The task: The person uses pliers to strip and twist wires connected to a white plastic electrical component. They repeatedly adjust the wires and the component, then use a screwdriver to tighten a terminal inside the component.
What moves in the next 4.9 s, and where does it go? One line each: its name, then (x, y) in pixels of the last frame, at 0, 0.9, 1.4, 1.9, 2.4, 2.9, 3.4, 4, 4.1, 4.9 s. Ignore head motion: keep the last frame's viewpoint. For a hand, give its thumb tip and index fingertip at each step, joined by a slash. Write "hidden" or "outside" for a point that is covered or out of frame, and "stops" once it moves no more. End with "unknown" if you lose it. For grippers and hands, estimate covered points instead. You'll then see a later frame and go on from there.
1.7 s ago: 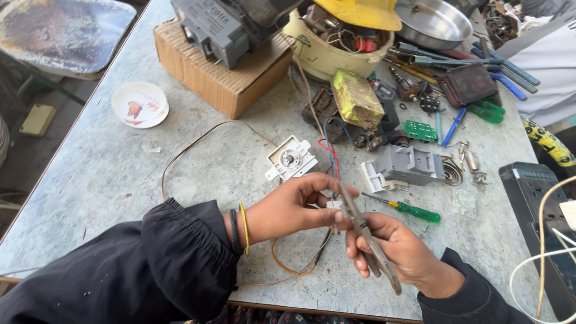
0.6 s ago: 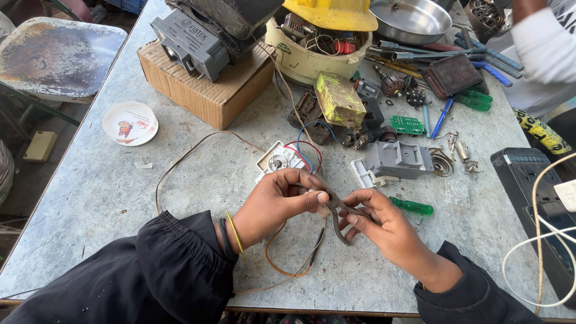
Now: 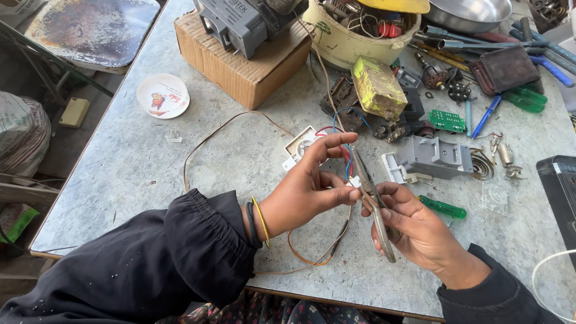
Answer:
metal pliers: (372, 198) (376, 211) (380, 207) (378, 207) (378, 209) (377, 215) (371, 216) (370, 231) (370, 233) (383, 216)
small white connector with red and blue wires: (354, 182) (361, 177) (356, 174) (355, 178) (358, 177) (355, 179) (360, 193) (368, 218) (369, 221) (371, 213)
left hand: (354, 195)/(352, 136) (352, 183)/(347, 149) (350, 181)/(352, 158) (354, 186)/(359, 167) (357, 186)/(361, 169) (348, 187)/(354, 167) (354, 201)/(356, 182) (356, 222)/(367, 197) (357, 225)/(370, 199) (364, 222)/(367, 198)
right hand: (387, 209)/(373, 192) (373, 244)/(371, 209) (373, 236)/(372, 207) (371, 237)/(370, 207) (369, 239)/(370, 209) (370, 243)/(372, 210) (364, 246)/(366, 211) (357, 285)/(369, 200) (352, 277)/(367, 204) (376, 230)/(378, 199)

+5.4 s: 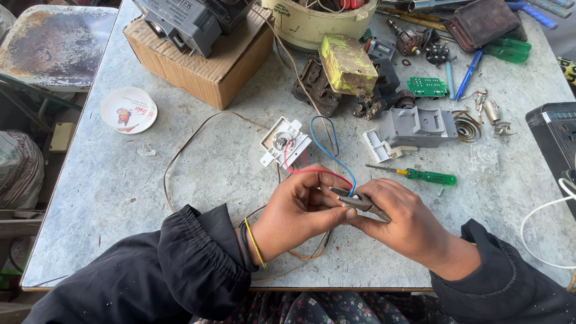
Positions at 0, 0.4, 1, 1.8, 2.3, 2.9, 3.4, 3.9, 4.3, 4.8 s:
metal pliers: (364, 203) (362, 197) (353, 195) (350, 201) (354, 190) (356, 194) (358, 199) (374, 206) (374, 205) (368, 195)
small white connector with red and blue wires: (351, 199) (348, 196) (344, 192) (339, 197) (337, 183) (336, 187) (341, 198) (353, 208) (354, 210) (348, 197)
left hand: (345, 215)/(345, 191) (347, 212)/(337, 193) (341, 207)/(346, 183) (333, 212)/(352, 186) (337, 198)/(341, 174) (333, 202)/(341, 177) (340, 214)/(351, 187) (352, 228)/(357, 191) (355, 234)/(344, 213) (348, 215)/(346, 197)
right hand: (347, 222)/(355, 196) (360, 205)/(354, 178) (357, 209)/(340, 173) (352, 216)/(337, 172) (358, 202)/(366, 185) (370, 211)/(368, 188) (363, 206)/(360, 172) (351, 212)/(355, 190) (351, 212)/(354, 200) (352, 205)/(362, 183)

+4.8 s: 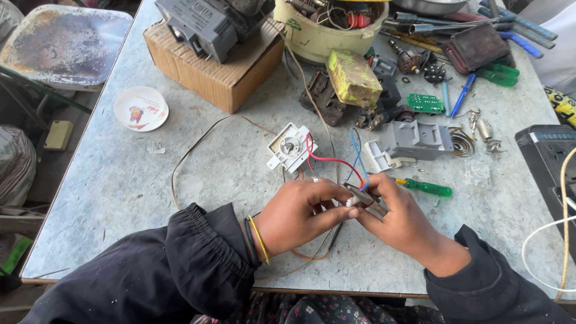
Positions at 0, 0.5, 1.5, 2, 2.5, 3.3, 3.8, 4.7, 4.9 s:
metal pliers: (369, 202) (373, 197) (372, 196) (375, 190) (378, 187) (374, 180) (366, 178) (329, 211) (354, 190)
small white connector with red and blue wires: (353, 201) (350, 194) (352, 199) (337, 174) (329, 155) (334, 164) (337, 166) (338, 162) (355, 185)
left hand: (353, 218)/(351, 201) (353, 207)/(339, 205) (354, 216)/(336, 212) (341, 187)/(342, 191) (331, 169)/(338, 153) (334, 177)/(344, 155) (335, 182)/(336, 152) (329, 175)/(334, 152) (343, 195)/(350, 175)
right hand: (353, 212)/(364, 191) (357, 205)/(374, 196) (369, 202)/(373, 187) (371, 196)/(378, 186) (371, 197)/(377, 183) (373, 197)/(371, 173) (367, 199)/(354, 177) (351, 223)/(343, 207) (362, 216)/(360, 191)

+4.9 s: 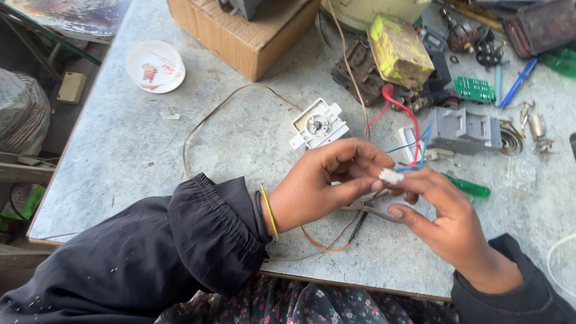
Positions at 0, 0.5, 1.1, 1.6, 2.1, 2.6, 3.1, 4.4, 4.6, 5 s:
metal pliers: (371, 209) (371, 209) (371, 209) (371, 209) (371, 209) (371, 209) (369, 201) (394, 179) (394, 181) (385, 190)
small white connector with red and blue wires: (391, 176) (395, 201) (399, 216) (396, 213) (399, 207) (398, 199) (380, 149) (385, 170) (384, 176) (375, 183)
left hand: (377, 187)/(388, 166) (382, 209)/(390, 191) (388, 221)/(394, 208) (385, 222)/(389, 209) (383, 214)/(387, 211) (382, 203)/(384, 209) (363, 160)/(381, 164) (369, 163)/(387, 162) (370, 171)/(384, 171) (365, 177)/(372, 182)
right hand: (391, 211)/(393, 183) (409, 214)/(412, 198) (401, 235)/(413, 217) (399, 218)/(406, 207) (413, 205)/(410, 204) (414, 196)/(410, 194) (392, 201)/(385, 183) (422, 177)/(424, 166) (420, 180)/(422, 169) (413, 181)/(416, 173)

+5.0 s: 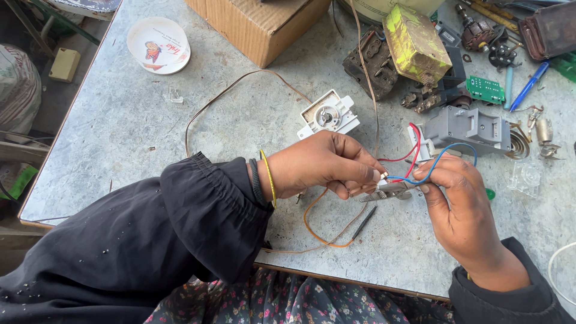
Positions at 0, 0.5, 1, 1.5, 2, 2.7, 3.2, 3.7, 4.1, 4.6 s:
metal pliers: (400, 189) (400, 187) (387, 199) (396, 207) (398, 212) (411, 190) (411, 183) (415, 194) (414, 196) (400, 185)
small white connector with red and blue wires: (383, 182) (382, 181) (372, 198) (385, 207) (384, 211) (399, 183) (404, 186) (406, 193) (406, 193) (399, 178)
left hand: (373, 175)/(379, 181) (373, 170)/(379, 175) (368, 188)/(373, 194) (375, 195)/(383, 201) (374, 201)/(381, 204) (397, 197)/(394, 169) (397, 202)/(395, 186) (404, 212)/(391, 196) (404, 209)/(393, 195) (399, 190)/(385, 185)
right hand: (420, 183)/(424, 174) (420, 183)/(426, 175) (410, 189)/(420, 184) (381, 230)/(414, 189) (374, 222)/(408, 188) (394, 216)/(388, 191) (400, 208)/(385, 195) (377, 221)/(385, 205) (380, 211)/(379, 195) (373, 210)/(376, 188)

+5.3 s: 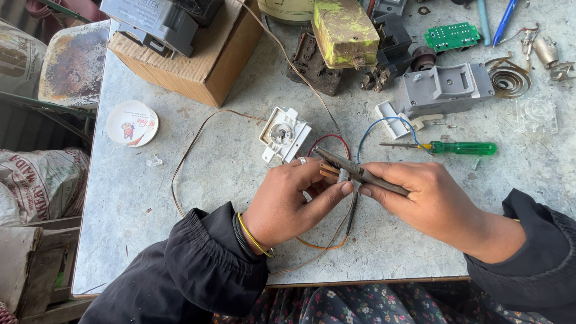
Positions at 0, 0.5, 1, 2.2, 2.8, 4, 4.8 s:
metal pliers: (360, 174) (362, 163) (363, 163) (330, 210) (362, 211) stops
small white connector with red and blue wires: (343, 176) (337, 167) (332, 161) (304, 142) (376, 207) (359, 204) (364, 206)
left hand: (349, 192)/(334, 188) (337, 181)/(333, 175) (323, 179)/(327, 161) (287, 147)/(304, 162) (338, 215)/(350, 214) (341, 216)/(348, 202) (342, 213)/(345, 203)
right hand: (365, 194)/(357, 169) (373, 191)/(357, 154) (377, 191)/(361, 156) (354, 230)/(339, 201) (383, 211)/(384, 194) (372, 214)/(374, 193) (378, 215)/(375, 205)

